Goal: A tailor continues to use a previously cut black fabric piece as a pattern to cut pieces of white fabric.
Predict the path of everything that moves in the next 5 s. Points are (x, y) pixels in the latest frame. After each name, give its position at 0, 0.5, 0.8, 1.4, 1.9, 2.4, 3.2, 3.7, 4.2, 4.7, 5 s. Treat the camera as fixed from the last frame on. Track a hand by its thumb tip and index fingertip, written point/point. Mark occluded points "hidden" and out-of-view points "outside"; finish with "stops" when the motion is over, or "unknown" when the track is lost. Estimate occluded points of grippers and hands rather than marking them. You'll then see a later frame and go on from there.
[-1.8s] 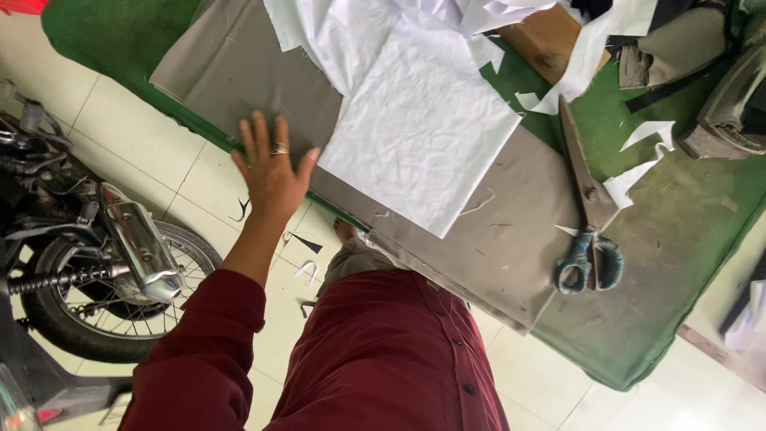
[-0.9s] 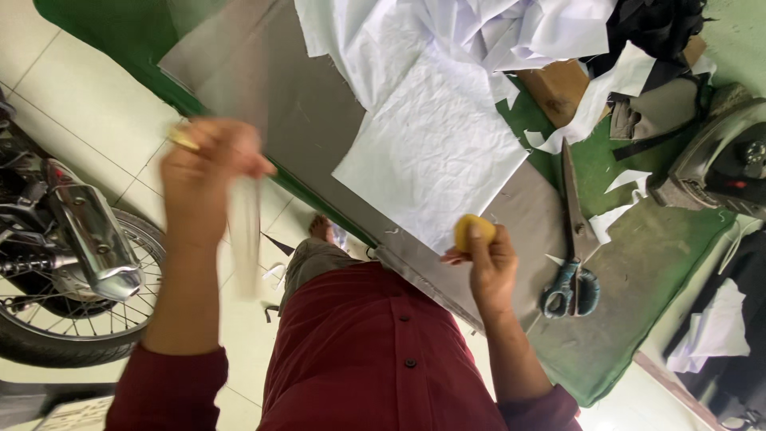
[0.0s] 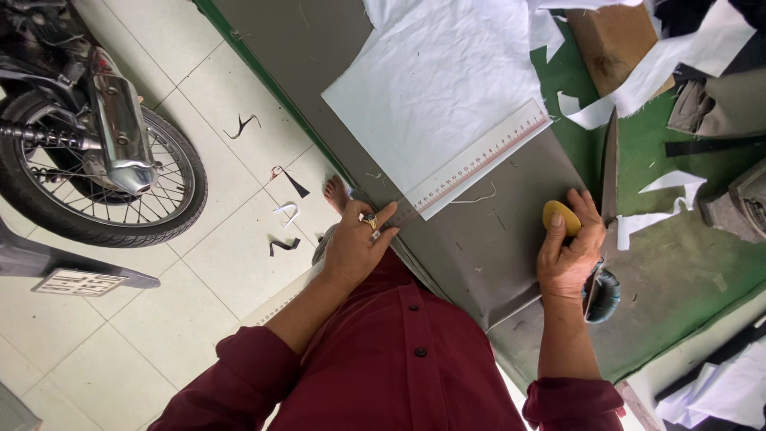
long clear ruler: (373, 227) (366, 232) (357, 251) (346, 226) (286, 149) (279, 146) (254, 120) outside outside outside outside
yellow tailor's chalk: (560, 217) (585, 177) (563, 119) (600, 171) (529, 172) (491, 121) (516, 25) (575, 108) (571, 117) (541, 94) (486, 10)
left hand: (395, 229)/(395, 202) (390, 235)/(389, 208) (391, 236)/(391, 210) (369, 220)/(370, 190) (309, 142)/(305, 116) (303, 139)/(301, 115) (275, 100)/(275, 78) outside outside outside outside
right hand: (557, 213)/(569, 207) (583, 176)/(588, 186) (563, 123)/(572, 126) (597, 179)/(608, 193) (522, 175)/(525, 195) (487, 125)/(492, 138) (512, 33)/(522, 29) (573, 115)/(582, 108) (565, 117)/(570, 111) (541, 95)/(543, 89) (487, 12)/(488, 5)

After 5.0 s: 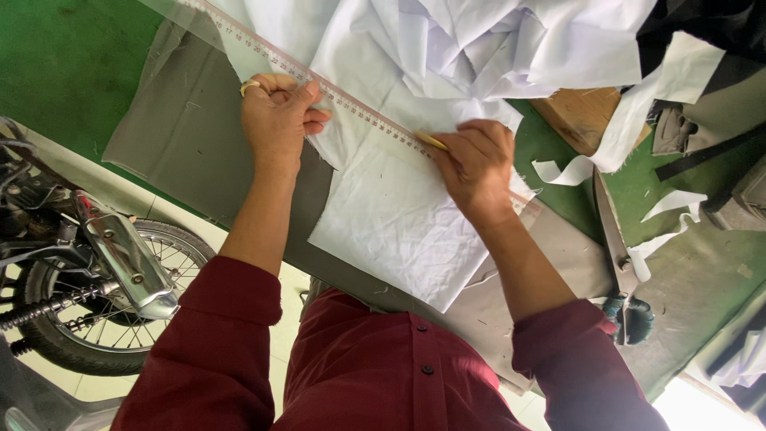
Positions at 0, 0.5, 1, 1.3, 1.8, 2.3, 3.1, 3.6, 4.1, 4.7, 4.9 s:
long clear ruler: (287, 72) (299, 140) (535, 346) (526, 326) (517, 320) (520, 324) (690, 378) (711, 330) (707, 330) (720, 357) (726, 370)
yellow tailor's chalk: (432, 141) (436, 182) (600, 321) (584, 305) (580, 304) (615, 341) (683, 430) outside (751, 310) (761, 335) (740, 335)
left hand: (314, 82)/(295, 90) (336, 163)/(315, 164) (356, 255)/(356, 237) (349, 249)/(354, 225) (347, 249)/(357, 225) (379, 256)/(385, 240) (509, 289)/(492, 235) (505, 288)/(494, 236) (499, 282)/(497, 237) (502, 289)/(490, 242) (429, 258)/(422, 247)
right hand: (433, 141)/(432, 137) (444, 204)/(450, 190) (591, 333)/(612, 348) (589, 319)/(592, 327) (590, 320)/(583, 318) (637, 365)/(624, 365) outside outside outside (749, 342)/(757, 343) (588, 349)/(581, 334)

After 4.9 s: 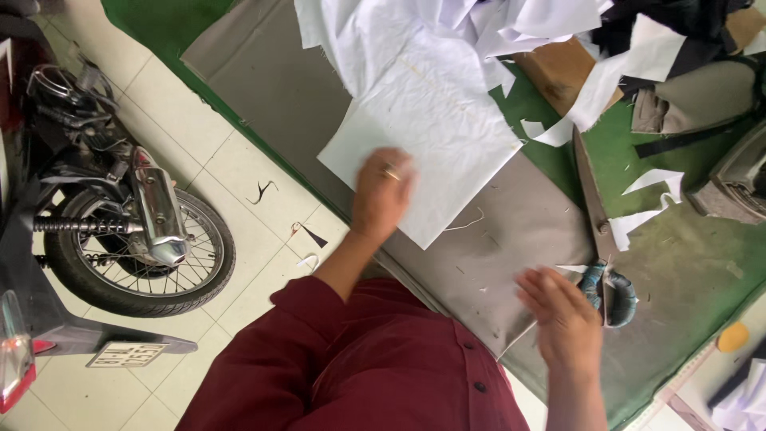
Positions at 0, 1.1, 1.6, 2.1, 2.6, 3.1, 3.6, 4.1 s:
large scissors with teal handles: (601, 239) (601, 239) (599, 245) (606, 278) (531, 265) (526, 248) (506, 219) (482, 189)
long white fabric piece: (407, 108) (387, 121) (379, 121) stops
left hand: (412, 175)/(407, 159) (311, 169)/(301, 150) (421, 195)/(421, 148) (436, 209)/(441, 174) (440, 216)/(431, 163) stops
right hand: (550, 282)/(546, 273) (380, 242)/(384, 255) (590, 312)/(611, 290) (589, 331)/(597, 327) (543, 316)/(540, 298) (540, 294)/(534, 274) (522, 266)/(523, 249) (493, 234)/(501, 218)

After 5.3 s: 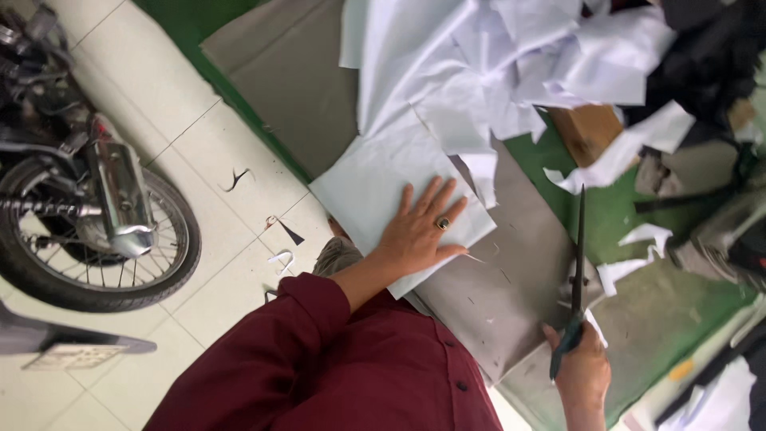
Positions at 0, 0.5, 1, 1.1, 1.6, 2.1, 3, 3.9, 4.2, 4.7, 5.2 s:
large scissors with teal handles: (576, 293) (583, 300) (583, 300) (583, 300) (583, 300) (583, 300) (587, 302) (317, 304) (295, 260) (325, 240) (346, 212)
long white fabric piece: (395, 138) (400, 108) (397, 93) (403, 95) (423, 87) (416, 92) (416, 92) (416, 92) (414, 93) (409, 67) (403, 50)
left hand: (463, 251)/(465, 200) (463, 143)/(479, 115) (381, 173)/(417, 153) (383, 175)/(421, 152) (405, 149)/(433, 118) (416, 162)/(432, 156) (386, 197)/(406, 161) (369, 165)/(369, 167) (383, 171)/(374, 176) (383, 172)/(381, 176) (383, 174)/(381, 177)
right hand: (544, 331)/(577, 325) (516, 300)/(528, 296) (461, 231)/(468, 241) (467, 231)/(474, 241) (477, 263)/(484, 277) (459, 241)/(496, 247) (547, 353)/(581, 345) (276, 352)/(290, 332) (241, 292)/(247, 288) (276, 277)/(276, 274) (302, 247)/(307, 244)

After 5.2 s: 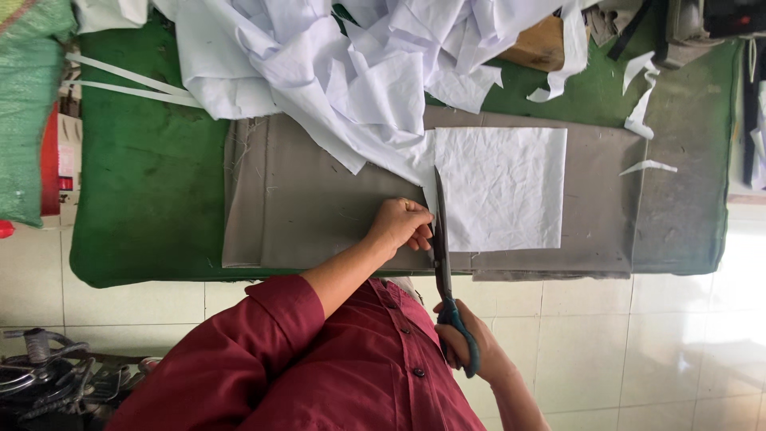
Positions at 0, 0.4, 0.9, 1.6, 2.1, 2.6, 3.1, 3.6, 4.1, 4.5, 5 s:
large scissors with teal handles: (444, 273) (441, 253) (468, 247) (705, 180) (742, 202) stops
long white fabric piece: (359, 120) (328, 100) (330, 76) (380, 109) (380, 109) (359, 97) (435, 153) (593, 189) (688, 58) (455, 160) (432, 158)
square white fabric piece: hidden (505, 188) (505, 188) (521, 184) (593, 203) (711, 134) (727, 130) stops
left hand: (431, 217)/(431, 220) (429, 222)/(430, 223) (318, 128)/(315, 130) (449, 200)/(425, 190) (567, 223)/(558, 222) (391, 157)/(387, 175) (464, 212)/(466, 203) (339, 139)/(336, 127) outside/(77, 8) outside (284, 183)/(254, 190)
right hand: (439, 325)/(434, 318) (433, 295)/(432, 299) (465, 297)/(470, 296) (659, 225)/(684, 213) (571, 225)/(546, 204) (652, 164)/(671, 144) (541, 234)/(524, 215) outside outside/(763, 129) (602, 200)/(610, 180) (553, 196)/(556, 201)

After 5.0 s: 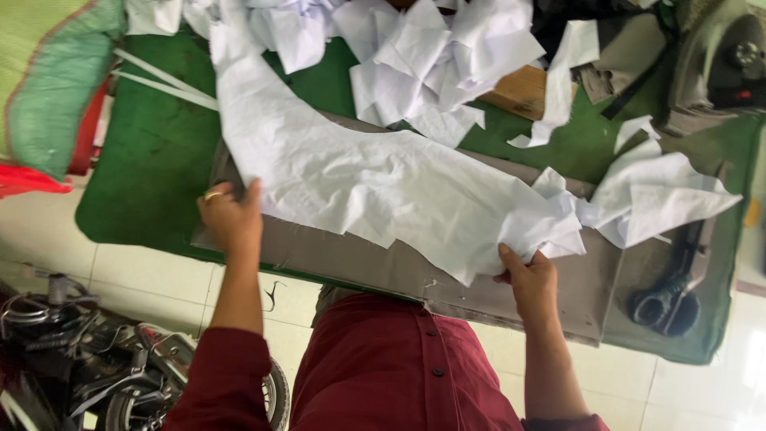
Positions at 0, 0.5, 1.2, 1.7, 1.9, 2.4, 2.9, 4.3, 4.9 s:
long white fabric piece: (383, 186) (435, 226) (416, 180) (389, 212) (370, 216) (399, 234) (404, 233) (347, 210) (187, 140)
crumpled white fabric scrap: (443, 62) (443, 62) (443, 62) (443, 62) (443, 62) (443, 62) (443, 62) (443, 62) (375, 106)
left hand: (259, 186)/(231, 187) (279, 205)/(283, 193) (258, 193)/(226, 174) (212, 238)/(176, 224) (210, 234)/(178, 215) (217, 243)/(200, 234) (225, 239)/(200, 222) (407, 242)/(397, 178) (261, 170)/(206, 122)
right hand: (509, 245)/(516, 251) (703, 231)/(692, 214) (593, 226)/(588, 242) (556, 254)/(545, 272) (530, 262)/(533, 271) (594, 283)/(595, 296) (579, 284)/(582, 291) (425, 214)/(432, 200) (365, 208)/(364, 215)

